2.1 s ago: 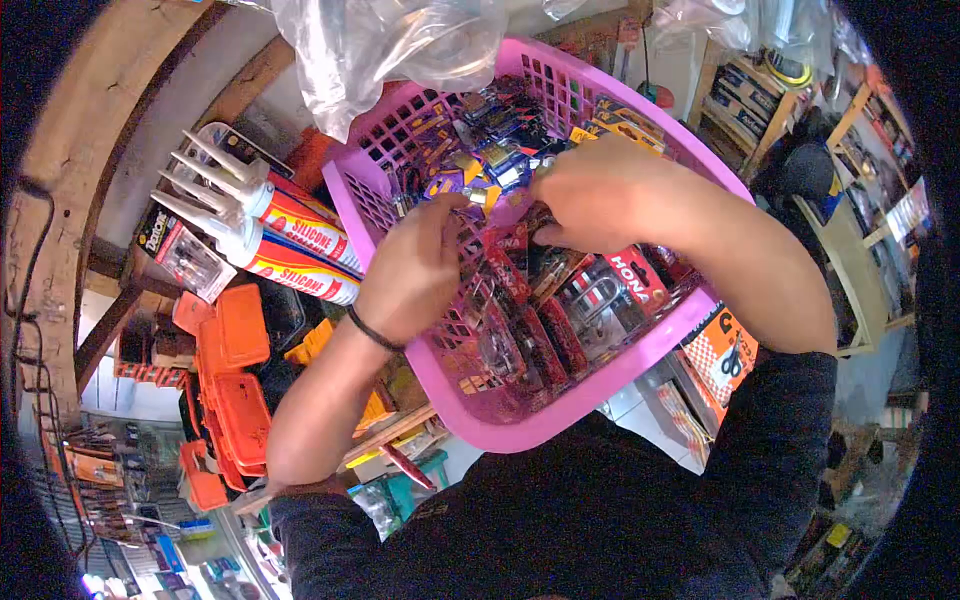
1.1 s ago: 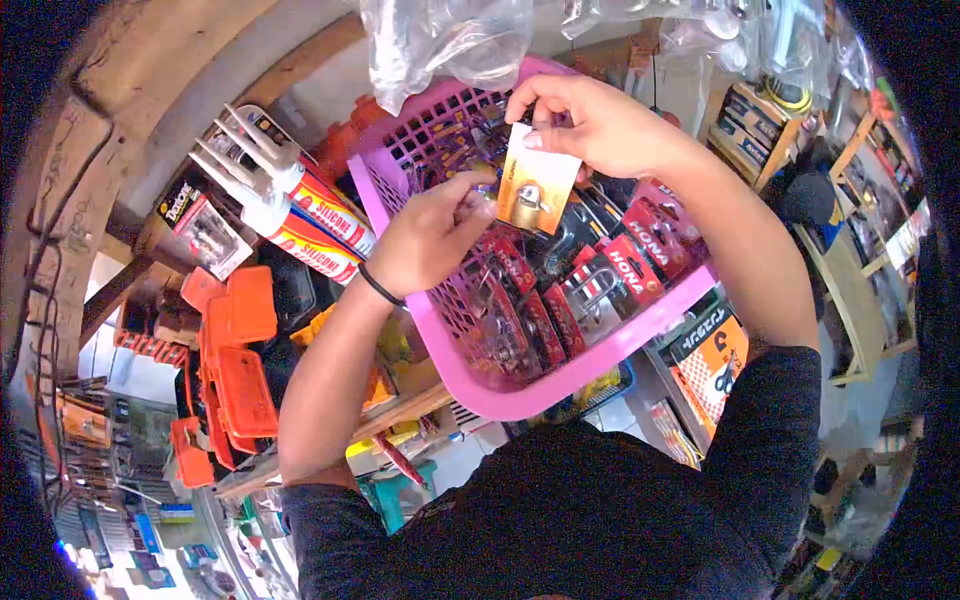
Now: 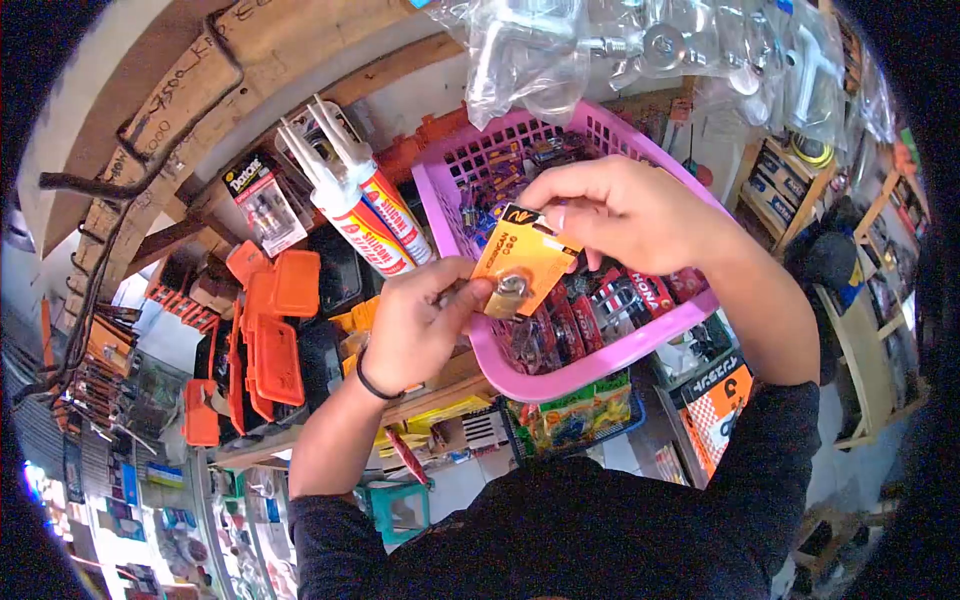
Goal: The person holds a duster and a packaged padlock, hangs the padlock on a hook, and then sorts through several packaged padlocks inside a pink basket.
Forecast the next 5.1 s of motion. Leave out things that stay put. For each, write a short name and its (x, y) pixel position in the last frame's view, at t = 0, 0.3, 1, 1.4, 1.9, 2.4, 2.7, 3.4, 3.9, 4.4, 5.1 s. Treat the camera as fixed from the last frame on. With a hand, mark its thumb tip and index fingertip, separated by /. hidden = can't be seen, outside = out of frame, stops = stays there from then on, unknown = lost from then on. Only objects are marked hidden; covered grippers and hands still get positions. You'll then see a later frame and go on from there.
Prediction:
brass padlock on orange card: (523, 265) (513, 376) (500, 550) (437, 572) (394, 556) (417, 552) (410, 547) (401, 532) (393, 520) (391, 530) (391, 528)
black feather duster with pink handle: (401, 447) (401, 447) (401, 447) (401, 447) (401, 447) (405, 491) (426, 501) (444, 519) (447, 507) (446, 511) (440, 539)
left hand: (482, 286)/(482, 282) (467, 397)/(470, 386) (478, 554)/(479, 545) (426, 572)/(430, 560) (367, 547)/(399, 541) (390, 544)/(418, 533) (384, 547)/(403, 529) (380, 528)/(399, 507) (371, 523)/(382, 496) (368, 533)/(380, 505) (390, 538)/(403, 507)
right hand: (552, 220)/(529, 227) (548, 350)/(537, 320) (533, 554)/(520, 545) (439, 580)/(437, 569) (449, 484)/(443, 494) (454, 524)/(451, 530) (462, 524)/(465, 530) (502, 542)/(504, 540) (500, 540)/(499, 537) (499, 543)/(498, 539) (498, 557)/(505, 552)

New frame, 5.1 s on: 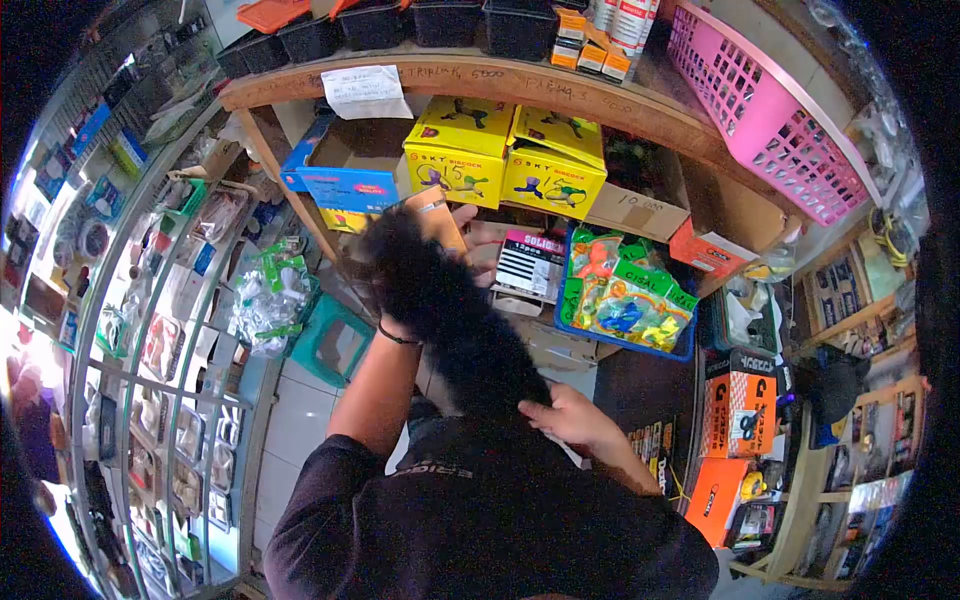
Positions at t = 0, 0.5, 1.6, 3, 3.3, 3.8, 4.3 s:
brass padlock on orange card: (432, 225) (409, 255) (416, 261) hidden hidden hidden hidden
black feather duster with pink handle: (454, 322) (481, 290) (488, 293) (484, 310) stops
left hand: (428, 230)/(472, 209) (391, 225)/(427, 202) (393, 227)/(441, 202) (393, 236)/(425, 218) (398, 246)/(440, 225) (394, 240)/(437, 216) (417, 260)/(462, 236)
right hand: (523, 397)/(522, 401) (536, 382)/(526, 377) (531, 394)/(523, 398) (534, 400)/(530, 397) (532, 406)/(542, 428) (535, 391)/(528, 395) (532, 399)/(536, 420)

